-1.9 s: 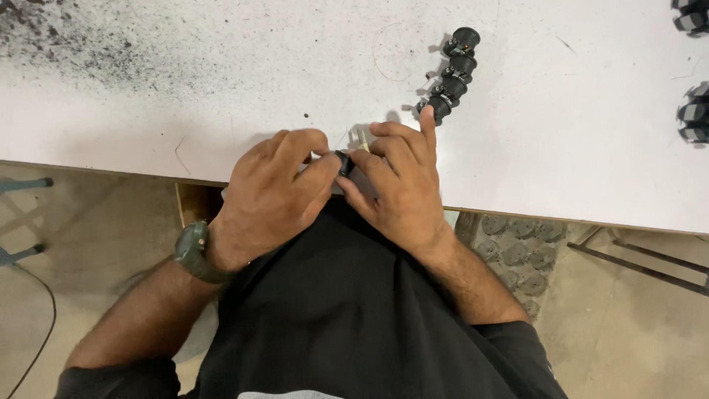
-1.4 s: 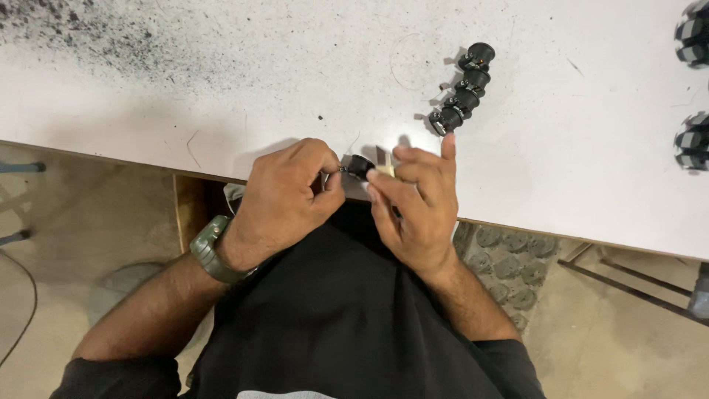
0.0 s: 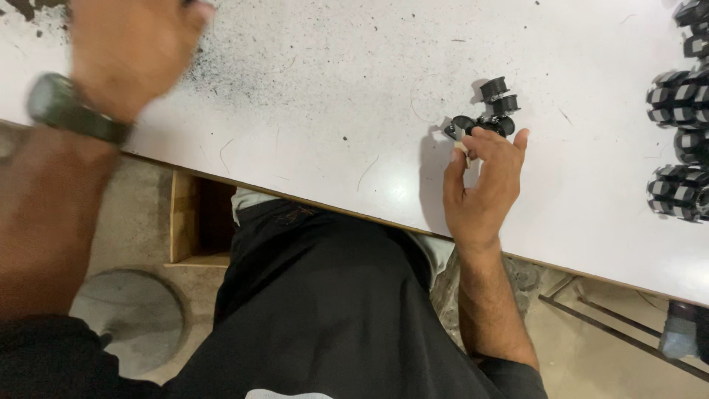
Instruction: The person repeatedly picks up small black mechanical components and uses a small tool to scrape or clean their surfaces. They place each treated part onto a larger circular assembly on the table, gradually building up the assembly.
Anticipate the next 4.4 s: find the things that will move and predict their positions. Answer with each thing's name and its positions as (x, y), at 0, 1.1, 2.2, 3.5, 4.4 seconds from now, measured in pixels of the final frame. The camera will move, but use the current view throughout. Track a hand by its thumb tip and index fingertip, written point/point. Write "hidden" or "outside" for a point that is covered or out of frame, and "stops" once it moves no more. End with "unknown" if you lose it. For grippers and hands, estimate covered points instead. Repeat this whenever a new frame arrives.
small blade with taped handle: (461, 146) (399, 173) (383, 212) (382, 213) (376, 202)
left hand: (241, 55)/(216, 25) (365, 208)/(377, 193) (362, 196)/(361, 198) (368, 198)/(365, 200) (360, 195)/(361, 193)
right hand: (461, 152)/(467, 143) (376, 209)/(389, 181) (379, 212)/(387, 208) (378, 211)/(386, 209) (377, 206)/(377, 209)

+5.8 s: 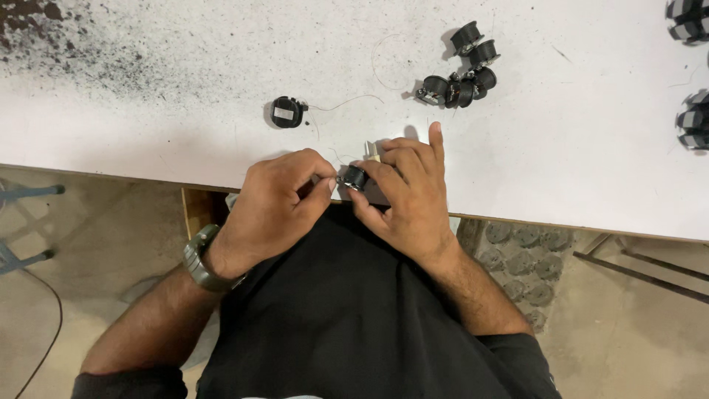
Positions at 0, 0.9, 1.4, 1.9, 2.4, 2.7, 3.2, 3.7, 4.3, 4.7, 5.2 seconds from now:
small blade with taped handle: (371, 153) (373, 203) (414, 149) (361, 135) (379, 142) (363, 200) (365, 201) (364, 198) (352, 185) (379, 144) (368, 152)
small black spool part: (352, 177) (345, 180) (401, 117) stops
small black spool part: (287, 112) (287, 112) (305, 142) (338, 164) (351, 168) (351, 171) (351, 170) (350, 169) (347, 168) (349, 161) (353, 174)
left hand: (332, 181)/(328, 180) (345, 195)/(338, 188) (302, 150)/(306, 121) (314, 168)/(342, 145) (337, 184)/(335, 176) (336, 188)/(335, 182) (340, 187)/(337, 186) (334, 185)/(332, 182) (333, 185)/(331, 186) (330, 176)/(334, 149) (333, 179)/(332, 173)
right hand: (354, 192)/(359, 165) (368, 196)/(367, 193) (412, 168)/(399, 157) (342, 180)/(348, 145) (351, 187)/(370, 160) (362, 202)/(370, 196) (358, 196)/(362, 192) (359, 197)/(363, 196) (357, 189)/(351, 194) (359, 183)/(367, 157) (351, 190)/(360, 164)

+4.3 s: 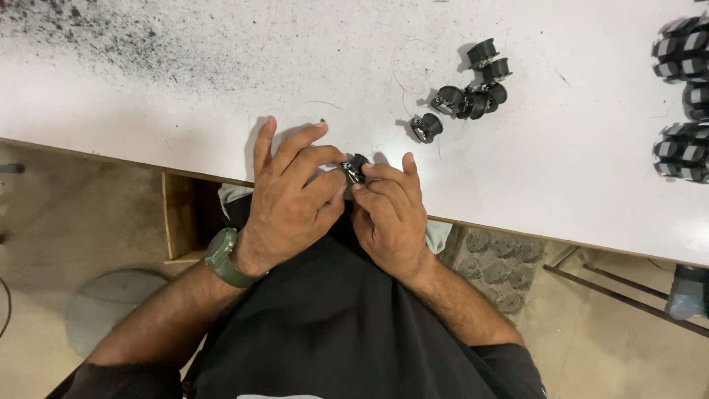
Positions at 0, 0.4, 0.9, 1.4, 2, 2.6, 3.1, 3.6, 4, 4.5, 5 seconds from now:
small blade with taped handle: (358, 186) (389, 147) (377, 154) (376, 161) (374, 199) (376, 209) (393, 187) (442, 145) (369, 142) (385, 146) (388, 145)
small black spool part: (356, 168) (359, 161) (362, 175) (360, 179) (365, 185) (365, 185) (385, 164) (425, 111) stops
small black spool part: hidden hidden hidden hidden hidden hidden hidden outside (344, 172) (364, 164) (362, 164)
left hand: (340, 184)/(337, 185) (338, 175)/(345, 148) (342, 179)/(343, 172) (342, 186)/(344, 175) (339, 187)/(333, 184) (344, 190)/(339, 185) (340, 157)/(332, 143) (254, 26)/outside (329, 175)/(334, 154) (355, 195)/(370, 176) (339, 216)/(332, 195)
right hand: (362, 190)/(358, 195) (366, 185)/(377, 159) (356, 191)/(368, 165) (354, 194)/(368, 170) (368, 206)/(376, 202) (368, 207)/(377, 207) (388, 184)/(391, 182) (433, 165)/(424, 153) (350, 191)/(360, 153) (361, 182)/(377, 160) (350, 180)/(377, 159)

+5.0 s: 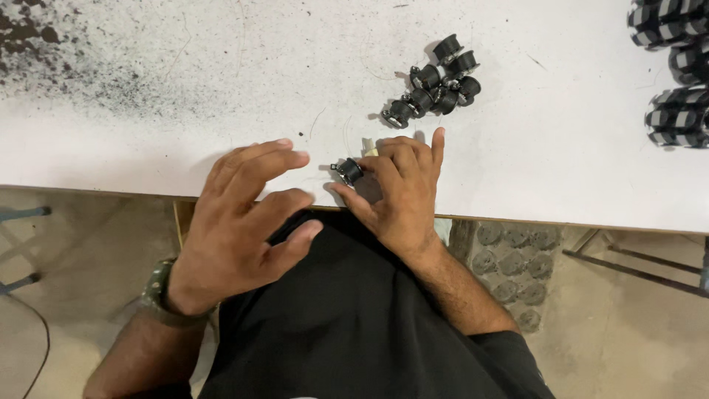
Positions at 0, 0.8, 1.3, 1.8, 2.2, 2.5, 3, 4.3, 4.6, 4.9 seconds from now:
small blade with taped handle: (370, 150) (387, 175) (360, 195) (360, 203) (355, 203) (358, 203) (387, 310) (408, 179) (372, 151) (367, 152)
left hand: (325, 223)/(314, 203) (336, 194)/(329, 177) (333, 188)/(335, 179) (336, 185)/(334, 181) (332, 186)/(332, 181) (332, 190)/(333, 183) (321, 187)/(319, 185) (328, 180)/(328, 150) (327, 178)/(329, 171) (324, 183)/(327, 180)
right hand: (338, 187)/(361, 164) (364, 198)/(373, 181) (356, 196)/(361, 186) (352, 197)/(358, 192) (353, 201)/(356, 204) (358, 195)/(355, 197) (407, 332)/(384, 324) (371, 234)/(395, 191) (342, 187)/(354, 158) (340, 188)/(354, 164)

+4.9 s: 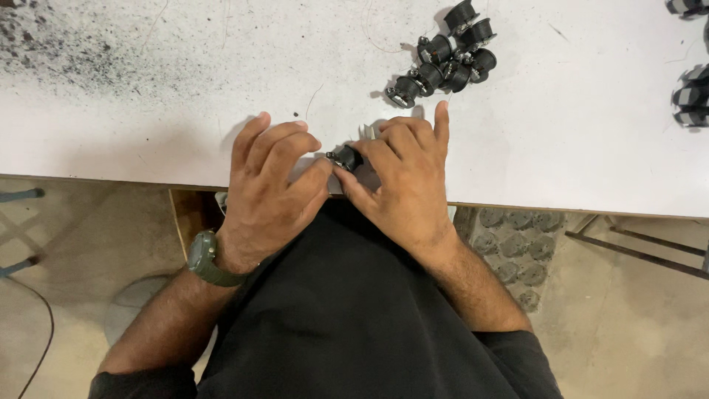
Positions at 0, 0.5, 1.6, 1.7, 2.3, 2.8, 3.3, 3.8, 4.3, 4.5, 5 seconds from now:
small blade with taped handle: (369, 134) (367, 135) (368, 202) (368, 202) (420, 162) (500, 142) (518, 139) (451, 128) (380, 126) (384, 132) (371, 177)
small black spool part: (346, 158) (345, 163) (353, 168) (353, 168) (380, 142) hidden hidden hidden hidden hidden hidden
small black spool part: hidden hidden hidden hidden hidden outside outside outside (366, 152) (365, 153) (355, 151)
left hand: (323, 167)/(326, 166) (322, 169)/(316, 170) (335, 180)/(326, 178) (335, 180)/(326, 178) (356, 179)/(349, 144) (534, 37)/outside (373, 193)/(397, 122) outside (342, 166)/(361, 143) (347, 171)/(350, 153) (341, 171)/(340, 162)
right hand: (340, 173)/(355, 147) (345, 181)/(355, 151) (355, 191)/(361, 189) (355, 191)/(360, 189) (417, 162)/(431, 152) (499, 150)/(525, 136) (516, 149)/(538, 134) (449, 138)/(461, 123) (358, 174)/(368, 137) (357, 170)/(372, 147) (366, 183)/(378, 174)

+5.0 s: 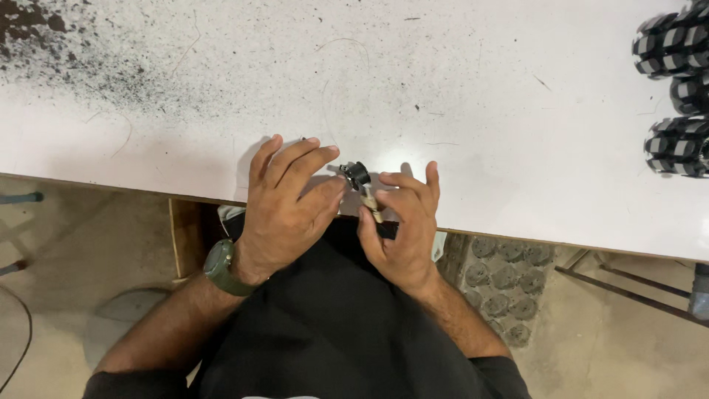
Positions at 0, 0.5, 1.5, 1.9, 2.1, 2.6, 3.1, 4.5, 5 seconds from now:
small blade with taped handle: (369, 201) (366, 207) (361, 202) (364, 189) (384, 156) (372, 160) (365, 162) (413, 164) (425, 154)
small black spool part: (356, 175) (357, 176) (353, 176) (352, 175) (354, 174) (350, 179) (348, 182) (406, 137) (428, 118)
left hand: (341, 193)/(341, 185) (347, 194)/(344, 189) (340, 191)/(339, 186) (335, 189)/(339, 164) (335, 185)/(351, 143) (329, 189)/(331, 178) (334, 192)/(335, 182) unknown
right hand: (364, 206)/(376, 198) (358, 202)/(365, 195) (361, 200)/(360, 203) (364, 198)/(356, 192) (358, 197)/(369, 168) (347, 196)/(357, 170) (342, 199)/(350, 173) (406, 159)/(405, 150) (417, 170)/(407, 160)

